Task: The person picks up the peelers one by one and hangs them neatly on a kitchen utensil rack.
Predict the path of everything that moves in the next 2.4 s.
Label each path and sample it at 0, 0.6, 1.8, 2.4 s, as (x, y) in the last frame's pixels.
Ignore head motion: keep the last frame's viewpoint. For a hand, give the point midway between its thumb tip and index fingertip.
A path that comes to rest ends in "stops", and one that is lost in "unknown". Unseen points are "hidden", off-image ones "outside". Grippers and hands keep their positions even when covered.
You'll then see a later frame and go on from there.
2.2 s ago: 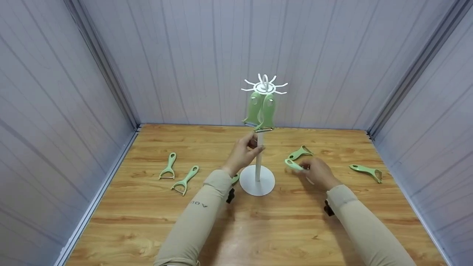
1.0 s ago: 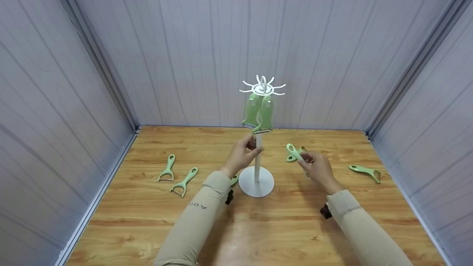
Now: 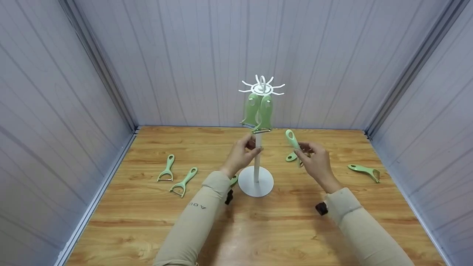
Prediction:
green peeler: (296, 146) (297, 137) (296, 121) (293, 110)
right hand: (293, 146) (294, 138) (293, 122) (291, 112)

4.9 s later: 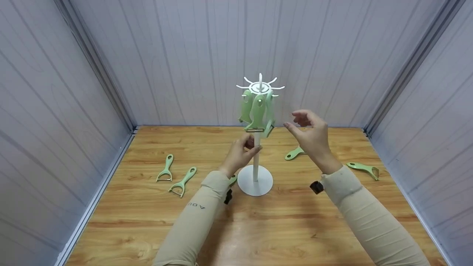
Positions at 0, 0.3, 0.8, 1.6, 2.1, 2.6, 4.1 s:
right hand: (286, 118) (292, 120) (298, 123) (295, 125) (293, 124) (289, 130) (288, 155)

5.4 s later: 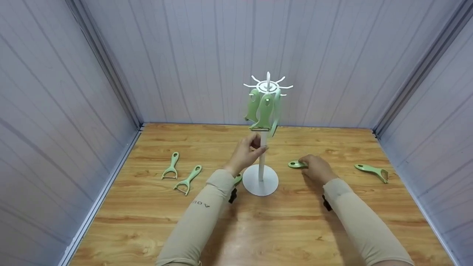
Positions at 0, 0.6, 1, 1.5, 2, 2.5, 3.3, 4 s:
green peeler: (302, 164) (303, 170) (302, 170) (301, 167) (298, 164) (297, 155) (297, 137) (297, 125)
right hand: (298, 165) (302, 170) (302, 169) (299, 167) (295, 165) (294, 155) (294, 137) (295, 125)

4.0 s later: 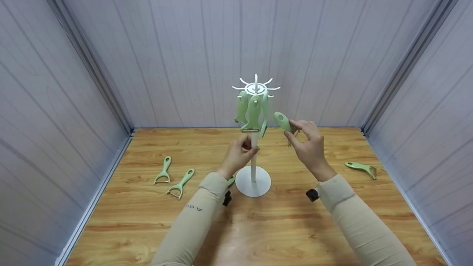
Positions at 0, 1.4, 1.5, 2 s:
green peeler: (286, 126) (287, 99) (287, 99) (277, 103)
right hand: (284, 125) (285, 100) (284, 100) (274, 103)

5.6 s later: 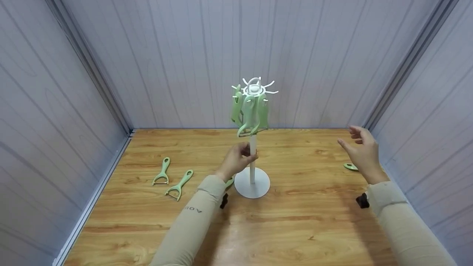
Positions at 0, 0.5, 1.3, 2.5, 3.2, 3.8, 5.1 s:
green peeler: (352, 167) (352, 167) (352, 167) (354, 167) (341, 174) (333, 177) (309, 159)
right hand: (342, 132) (350, 141) (354, 148) (354, 168) (341, 175) (332, 177) (308, 158)

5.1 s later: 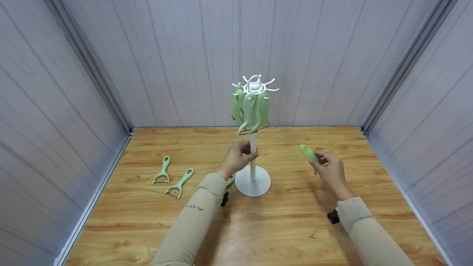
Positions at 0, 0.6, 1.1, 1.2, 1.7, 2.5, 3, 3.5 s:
green peeler: (311, 157) (306, 150) (300, 140) (299, 137) (297, 125) (293, 110) (288, 103) (281, 102)
right hand: (308, 156) (303, 150) (297, 140) (296, 139) (293, 127) (290, 112) (284, 105) (277, 103)

